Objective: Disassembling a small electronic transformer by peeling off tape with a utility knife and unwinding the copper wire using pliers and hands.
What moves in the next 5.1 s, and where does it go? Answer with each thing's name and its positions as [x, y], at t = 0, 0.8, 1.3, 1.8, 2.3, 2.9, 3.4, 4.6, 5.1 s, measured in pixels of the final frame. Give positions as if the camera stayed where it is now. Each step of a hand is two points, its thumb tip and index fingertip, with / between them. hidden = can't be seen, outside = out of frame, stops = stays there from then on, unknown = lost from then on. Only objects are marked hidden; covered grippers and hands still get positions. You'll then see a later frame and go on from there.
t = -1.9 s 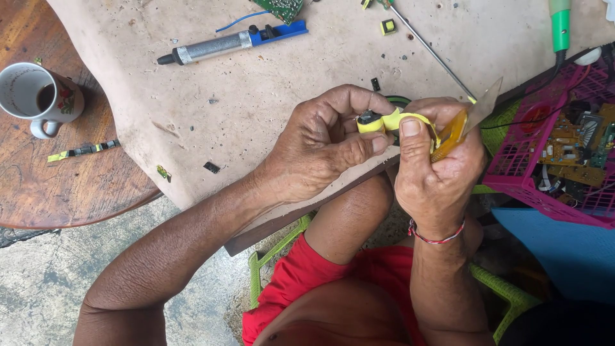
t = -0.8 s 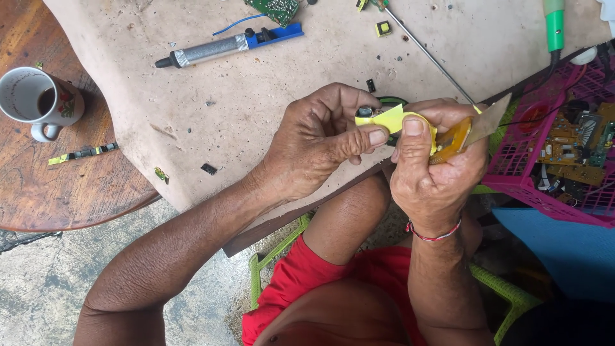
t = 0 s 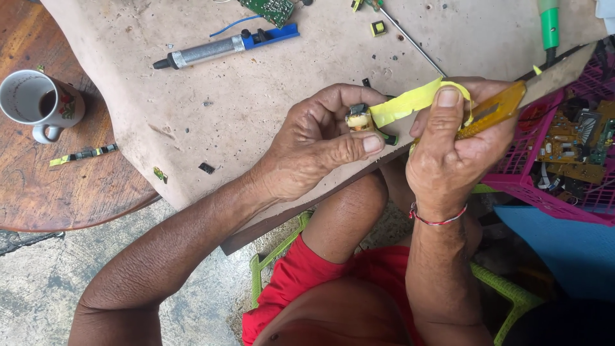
small transformer bobbin: [359, 118] [357, 117] [357, 105] [357, 106] [325, 102] [322, 102] [326, 106] hidden hidden
yellow tape strip: [415, 99] [433, 88] [449, 82] [459, 75] [440, 78] [391, 141] [397, 109] hidden [78, 136]
yellow utility knife: [509, 101] [530, 92] [548, 91] [559, 84] [533, 78] [419, 83] [426, 64] hidden hidden
left hand: [376, 141]/[383, 104] [372, 137]/[373, 110] [364, 119]/[371, 97] [349, 104]/[370, 88] [341, 117]/[347, 105] [341, 113]/[341, 83] [340, 101]/[345, 106] [356, 113]/[359, 119] [362, 103]/[372, 111]
right hand: [447, 87]/[449, 97] [473, 74]/[478, 84] [499, 70]/[504, 78] [506, 65]/[521, 69] [481, 68]/[490, 75] [396, 99]/[403, 67] [386, 79]/[387, 84] unknown

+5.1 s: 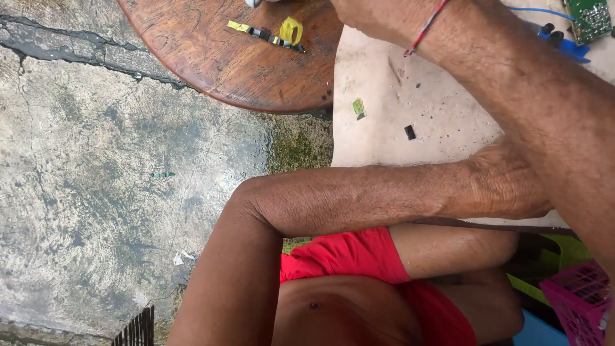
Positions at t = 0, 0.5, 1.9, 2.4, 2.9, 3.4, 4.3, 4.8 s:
small transformer bobbin: hidden hidden outside outside outside outside [600, 146] outside
left hand: [567, 169]/[571, 182] [605, 156]/[610, 132] outside outside outside outside outside outside

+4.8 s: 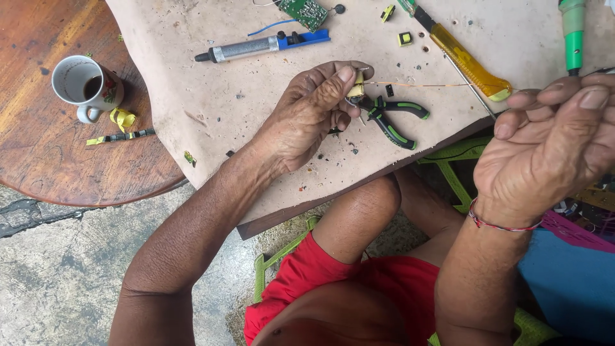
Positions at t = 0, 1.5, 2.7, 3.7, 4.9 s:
small transformer bobbin: [356, 87] [336, 69] [318, 63] [346, 78] [344, 72]
thin copper wire: [442, 86] [461, 79] [391, 171] [383, 88] [429, 75]
left hand: [351, 72]/[370, 75] [349, 77]/[349, 56] [333, 66]/[328, 39] [362, 88]/[353, 56] [340, 66]/[352, 50]
right hand: [593, 90]/[574, 92] outside unknown

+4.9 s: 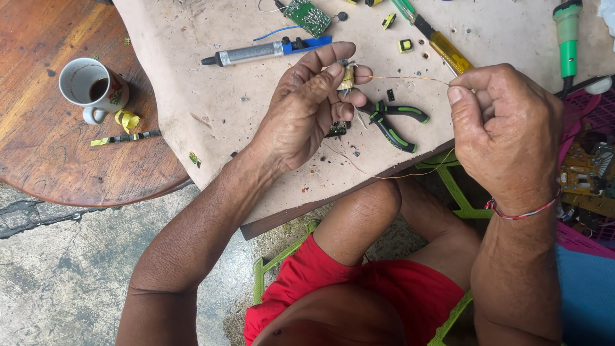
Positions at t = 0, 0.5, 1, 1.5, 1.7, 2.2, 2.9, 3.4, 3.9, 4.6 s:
small transformer bobbin: [345, 77] [338, 81] [335, 76] [332, 70] [340, 76] [340, 78] [345, 69] [336, 60] [356, 80] [354, 89]
thin copper wire: [428, 80] [433, 81] [437, 80] [441, 80] [449, 75] [465, 70] [464, 60] [455, 57] [373, 87] [382, 116]
left hand: [342, 71]/[353, 56] [342, 74]/[350, 60] [341, 71]/[347, 60] [344, 74]/[343, 55] [345, 78]/[349, 56] [358, 86]/[354, 66] [350, 78]/[354, 49] [345, 76]/[338, 39] [364, 104]/[364, 60] [346, 100]/[370, 66]
right hand: [459, 87]/[461, 89] [482, 86]/[483, 87] [507, 80]/[510, 80] [513, 84]/[514, 83] [533, 76]/[531, 74] [556, 66]/[553, 63] [561, 51]/[554, 48] [524, 68]/[530, 60] [383, 87]/[379, 84] [408, 108]/[397, 109]

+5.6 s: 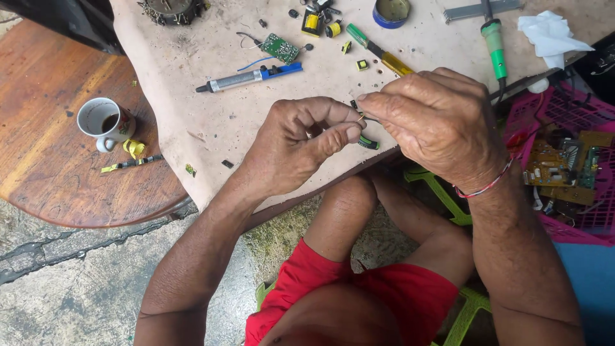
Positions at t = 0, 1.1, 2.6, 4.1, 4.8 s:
thin copper wire: [363, 116] [332, 102] [337, 107] [350, 135] [342, 140]
left hand: [358, 130]/[359, 131] [319, 110]/[334, 121] [331, 120]/[346, 116] [339, 129]/[344, 131] [335, 132]/[339, 138]
right hand: [374, 97]/[361, 102] [352, 79]/[345, 84] [347, 125]/[349, 126] [355, 147]/[353, 118] [344, 141]/[342, 123]

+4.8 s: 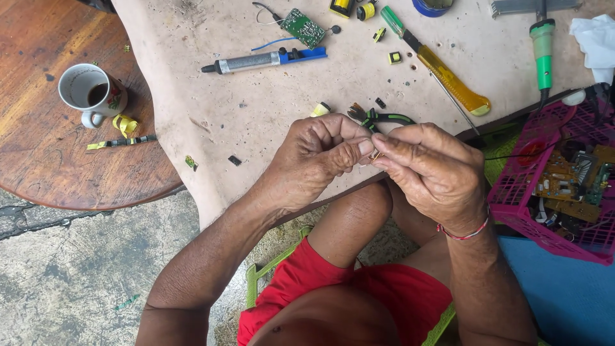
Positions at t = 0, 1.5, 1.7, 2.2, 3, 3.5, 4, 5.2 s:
small transformer bobbin: [321, 111] [321, 111] [321, 111] [324, 110] [333, 99] [331, 93] [335, 101] [345, 119]
yellow utility knife: [448, 78] [448, 78] [448, 78] [448, 78] [443, 72] [437, 59] [470, 79] [363, 153]
left hand: [370, 146]/[372, 151] [306, 142]/[289, 114] [291, 133]/[286, 114] [327, 115]/[321, 104] [329, 107]/[342, 78] [330, 119]/[333, 79] [328, 127]/[343, 82] [345, 144]/[353, 107]
right hand: [375, 154]/[378, 135] outside/[473, 7] [457, 123]/[453, 116] [416, 172]/[412, 166] [465, 98]/[464, 85] [438, 72]/[448, 49] [456, 98]/[480, 46] [371, 160]/[358, 130]

